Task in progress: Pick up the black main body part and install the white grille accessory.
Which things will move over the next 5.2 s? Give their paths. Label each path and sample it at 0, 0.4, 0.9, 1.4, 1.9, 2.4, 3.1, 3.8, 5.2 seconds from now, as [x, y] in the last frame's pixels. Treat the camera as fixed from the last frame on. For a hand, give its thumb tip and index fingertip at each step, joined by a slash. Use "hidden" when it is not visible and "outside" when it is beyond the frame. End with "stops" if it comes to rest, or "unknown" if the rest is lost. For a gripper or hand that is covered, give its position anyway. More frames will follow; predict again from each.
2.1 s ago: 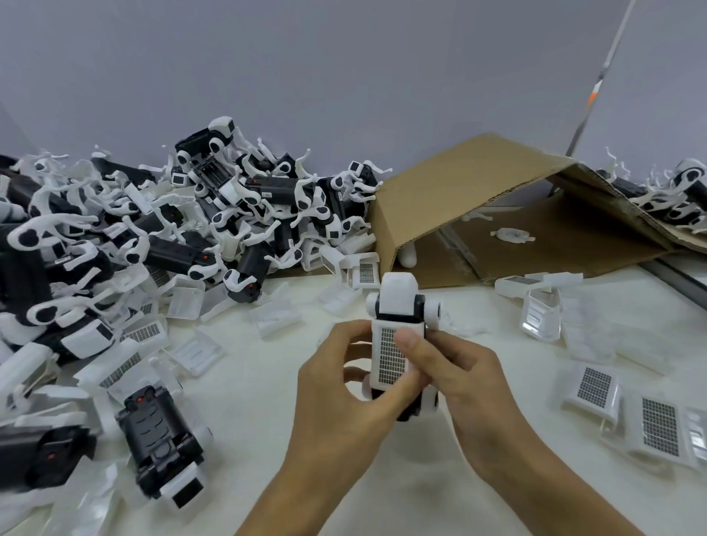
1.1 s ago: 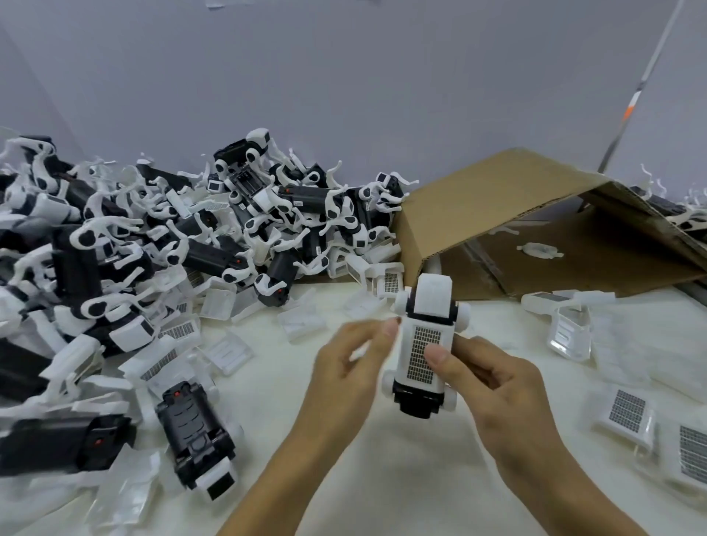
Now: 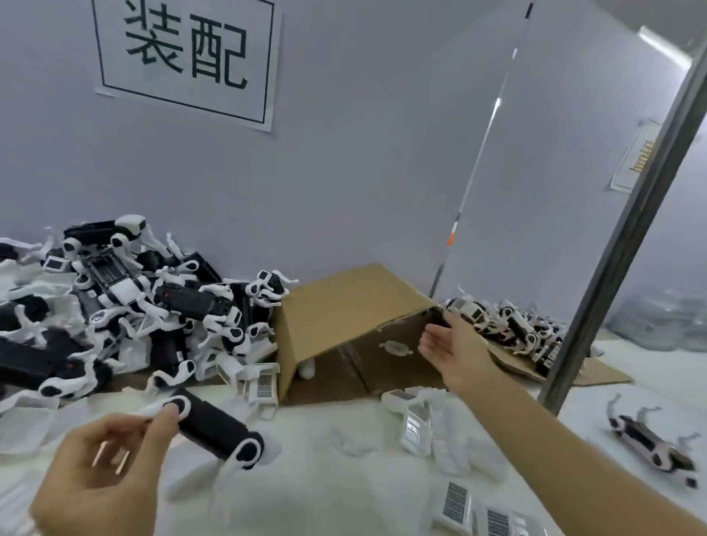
black robot dog body with white legs: [213, 428] [231, 445] [242, 457] [259, 453] [255, 451] [261, 463] [251, 455] [228, 472] [223, 456]
left hand: [166, 405]/[143, 422] [201, 432]/[170, 473] [259, 454]/[206, 451] [261, 457]/[260, 433] [270, 465]/[261, 434] [220, 490]/[256, 426] [214, 444]/[249, 429] [216, 430]/[254, 438] [253, 456]/[205, 411]
right hand: [437, 311]/[420, 328] [212, 508]/[261, 421] [258, 482]/[251, 493] [225, 521]/[259, 460] [229, 518]/[268, 433] [222, 528]/[273, 438] [226, 529]/[276, 444] [243, 516]/[236, 456] [291, 490]/[280, 460]

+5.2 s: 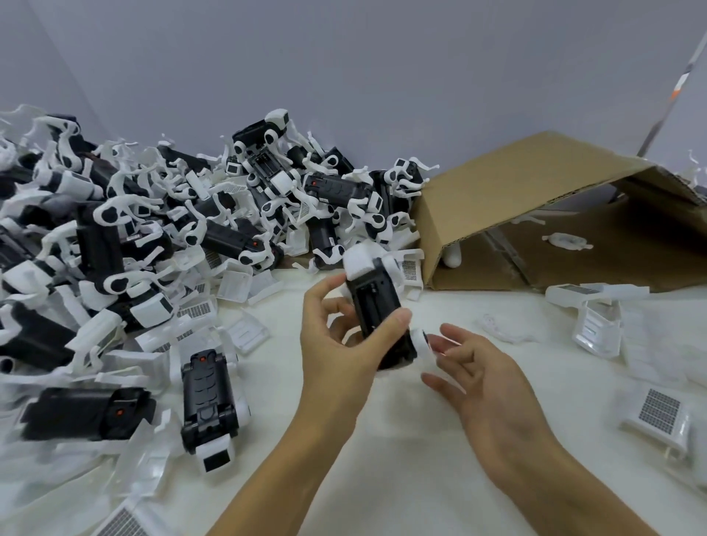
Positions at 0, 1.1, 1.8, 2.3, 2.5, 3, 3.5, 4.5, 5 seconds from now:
black robot dog body with white legs: [379, 307] [435, 319] [419, 311] [413, 311] [411, 308] [439, 330] [431, 319] [437, 331] [440, 329]
white grille cover: [245, 333] [407, 304] [393, 310] [401, 320] [398, 313] [435, 337] [435, 329] [439, 340] [442, 339]
left hand: [406, 316]/[358, 273] [388, 316]/[395, 285] [405, 324]/[395, 262] [409, 315]/[397, 285] [399, 309]/[400, 286] [434, 339]/[430, 312] [438, 341]/[434, 310] [434, 334]/[441, 316] [435, 337]/[445, 314]
right hand: [444, 357]/[430, 330] [417, 337]/[419, 320] [413, 342]/[421, 303] [410, 341]/[415, 299] [416, 340]/[406, 301] [464, 314]/[435, 321] [462, 315]/[431, 296] [457, 310]/[427, 308] [467, 314]/[430, 316]

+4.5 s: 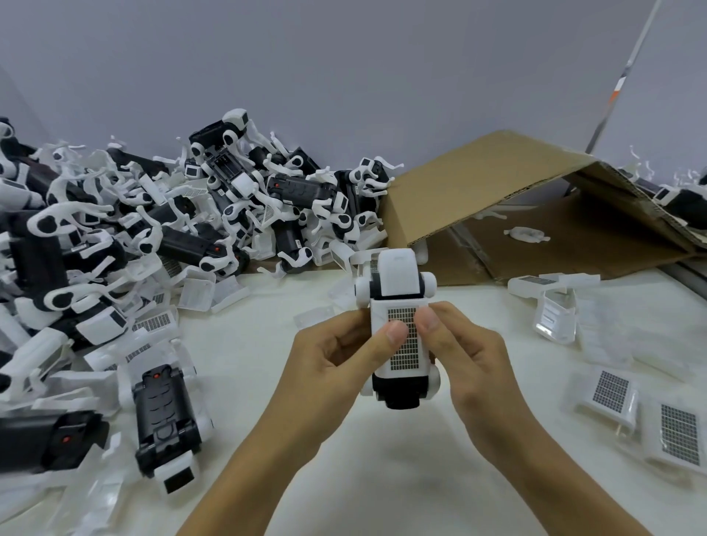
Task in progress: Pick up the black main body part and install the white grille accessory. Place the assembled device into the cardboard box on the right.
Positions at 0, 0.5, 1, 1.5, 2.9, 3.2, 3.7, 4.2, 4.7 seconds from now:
black robot dog body with white legs: [400, 329] [402, 328] [389, 328] [432, 335] [639, 160] stops
white grille cover: [401, 338] [404, 337] [389, 339] [432, 324] [642, 154] stops
black robot dog body with white legs: [167, 423] [167, 423] [167, 423] [162, 420] [416, 306] [356, 324] [350, 305] [378, 316] [402, 327]
left hand: [396, 333]/[404, 314] [397, 335]/[408, 312] [380, 320]/[392, 314] [220, 372]/[220, 347] [334, 289]/[350, 349] [375, 324]/[377, 310] [378, 315]/[361, 293] [362, 343]/[369, 280] [387, 364]/[385, 290]
right hand: [417, 307]/[388, 307] [426, 311]/[391, 315] [390, 316]/[372, 300] [419, 306]/[452, 335] [419, 319]/[414, 283] [368, 348]/[378, 299] [343, 387]/[365, 310] [349, 400]/[403, 275] [371, 373]/[413, 308]

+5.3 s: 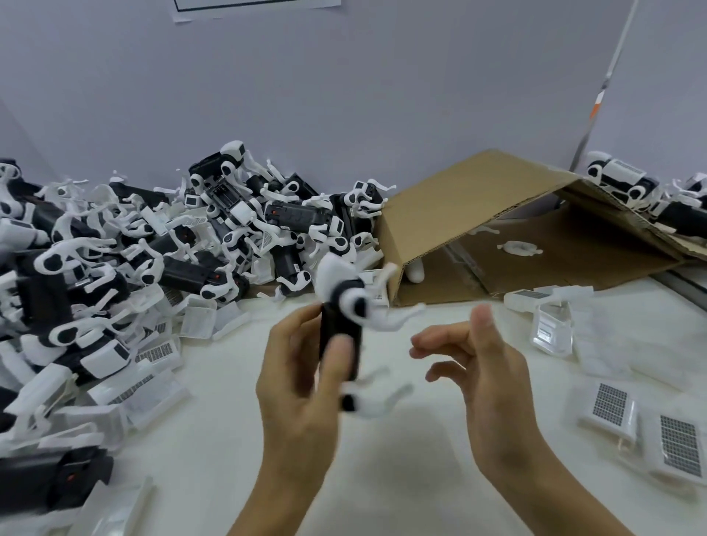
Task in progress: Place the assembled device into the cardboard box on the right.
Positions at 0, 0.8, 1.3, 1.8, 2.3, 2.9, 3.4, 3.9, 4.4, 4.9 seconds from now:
black robot dog body with white legs: [341, 335] [346, 346] [346, 345] [345, 338] [441, 353] [417, 344] [384, 357] [374, 353] [376, 353] [404, 365]
white grille cover: [310, 343] [310, 343] [310, 343] [310, 343] [310, 343] [328, 320] [364, 363] [359, 355] [368, 357] [404, 374]
left hand: [347, 340]/[334, 309] [328, 336]/[379, 333] [326, 335]/[376, 331] [331, 327]/[365, 322] [337, 333]/[370, 344] [308, 327]/[314, 341] [342, 329]/[338, 326] [382, 346]/[354, 308] [406, 366]/[380, 344] [398, 369]/[410, 339]
right hand: [483, 311]/[412, 340] [348, 415]/[353, 401] [351, 412]/[353, 388] [366, 391]/[361, 352] [398, 355]/[404, 349] [419, 329]/[401, 340] [383, 365]/[369, 344] [385, 363]/[363, 341] [411, 363]/[379, 338] [408, 356]/[390, 346]

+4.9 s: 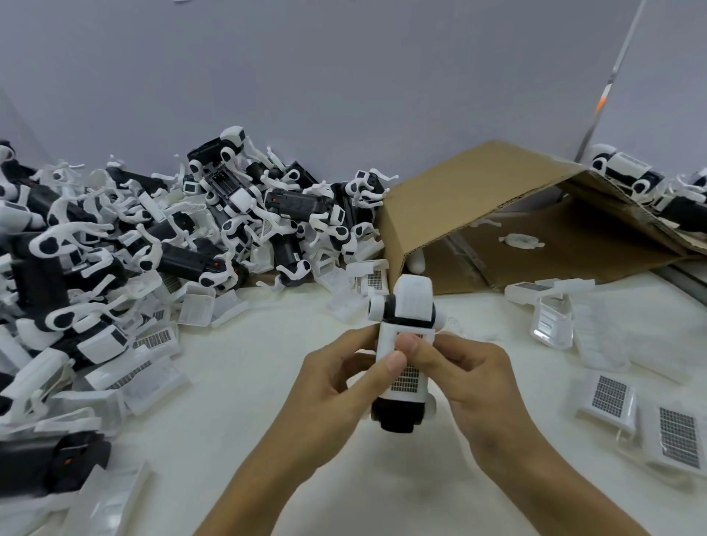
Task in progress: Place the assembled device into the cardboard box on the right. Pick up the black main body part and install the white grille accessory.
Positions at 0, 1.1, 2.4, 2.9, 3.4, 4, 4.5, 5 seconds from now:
black robot dog body with white legs: [405, 354] [383, 355] [642, 124] hidden hidden hidden hidden hidden
white grille cover: [405, 362] [374, 364] [656, 114] hidden hidden hidden hidden hidden
white grille cover: [154, 386] [154, 386] [364, 333] [387, 362] [396, 354] [401, 339] [419, 342] hidden
black robot dog body with white legs: [285, 251] [285, 251] [285, 251] [285, 251] [290, 256] [358, 359] [348, 307] [365, 321]
left hand: [399, 357]/[412, 328] [253, 317]/[255, 305] [334, 325]/[327, 311] [354, 352]/[347, 344] [324, 287]/[312, 275] [354, 353]/[315, 320] [357, 320]/[359, 331] [377, 348]/[389, 322]
right hand: [410, 344]/[392, 334] [383, 368]/[371, 340] [587, 139]/[564, 185] [365, 383]/[372, 354] [373, 369]/[379, 349] [396, 337]/[389, 335] [390, 346]/[412, 322] [363, 390]/[378, 336]

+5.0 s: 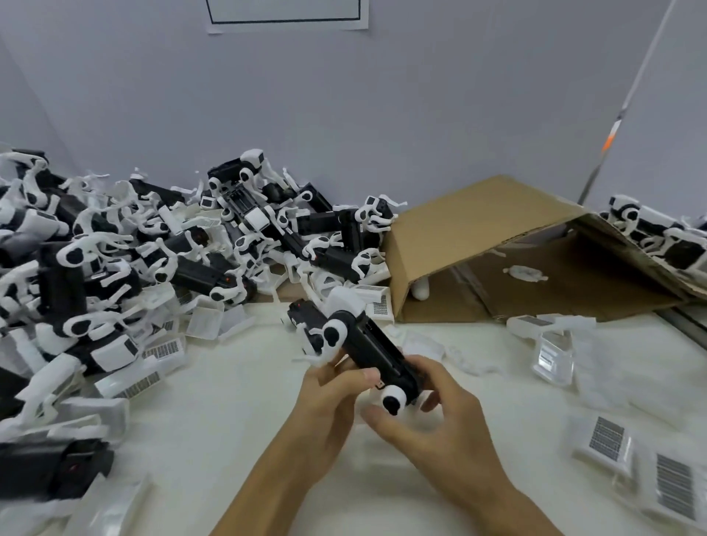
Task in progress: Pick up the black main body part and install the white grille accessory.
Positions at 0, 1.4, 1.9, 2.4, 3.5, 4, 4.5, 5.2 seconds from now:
white grille cover: hidden hidden [408, 397] [408, 397] [408, 397] [408, 397] [408, 397] [414, 354]
black robot dog body with white legs: [370, 349] [410, 387] [343, 332] [347, 370] [360, 362] [360, 361] [315, 329] [391, 352]
left hand: [380, 375]/[392, 350] [413, 405]/[389, 354] [358, 349]/[346, 316] [339, 320]/[385, 347] [341, 332]/[398, 336] [340, 330]/[400, 334] [305, 323]/[329, 304] [389, 351]/[368, 302]
right hand: [364, 418]/[382, 364] [392, 412]/[411, 360] [467, 366]/[422, 341] [358, 453]/[365, 394] [367, 434]/[367, 420] [367, 433]/[371, 415] [432, 382]/[416, 343] [408, 386]/[421, 323]

